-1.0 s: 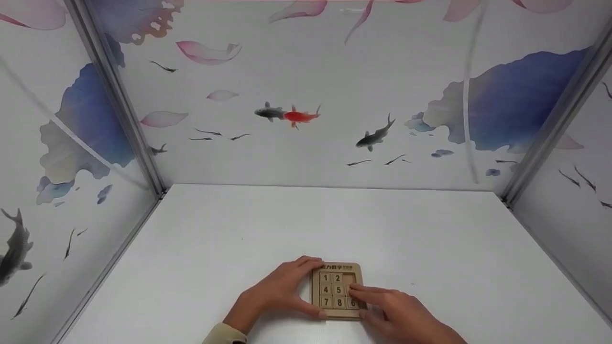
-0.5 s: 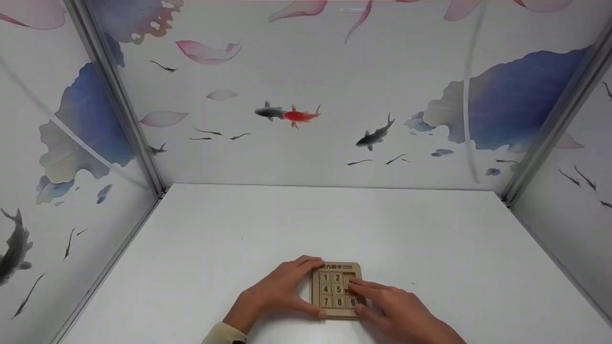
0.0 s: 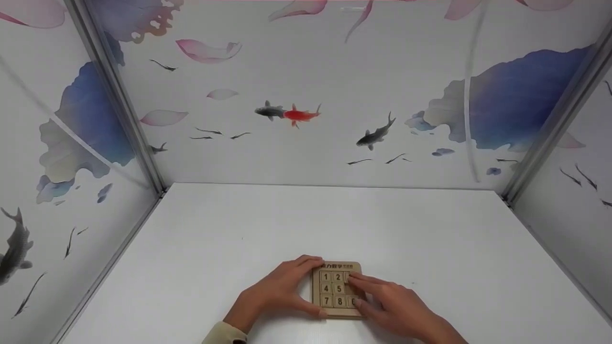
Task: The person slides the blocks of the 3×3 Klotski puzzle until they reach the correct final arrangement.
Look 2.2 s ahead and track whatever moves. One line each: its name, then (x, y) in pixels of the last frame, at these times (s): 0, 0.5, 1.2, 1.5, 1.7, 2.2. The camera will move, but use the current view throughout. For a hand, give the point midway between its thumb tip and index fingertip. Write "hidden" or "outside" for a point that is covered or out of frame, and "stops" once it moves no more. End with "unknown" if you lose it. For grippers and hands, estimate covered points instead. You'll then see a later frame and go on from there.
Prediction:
wooden number 6 tile: (353, 302) (353, 302) (353, 300) (353, 298) (352, 295) (351, 289)
right hand: (354, 289) (353, 290) (357, 309) (357, 307) (356, 306) (353, 301)

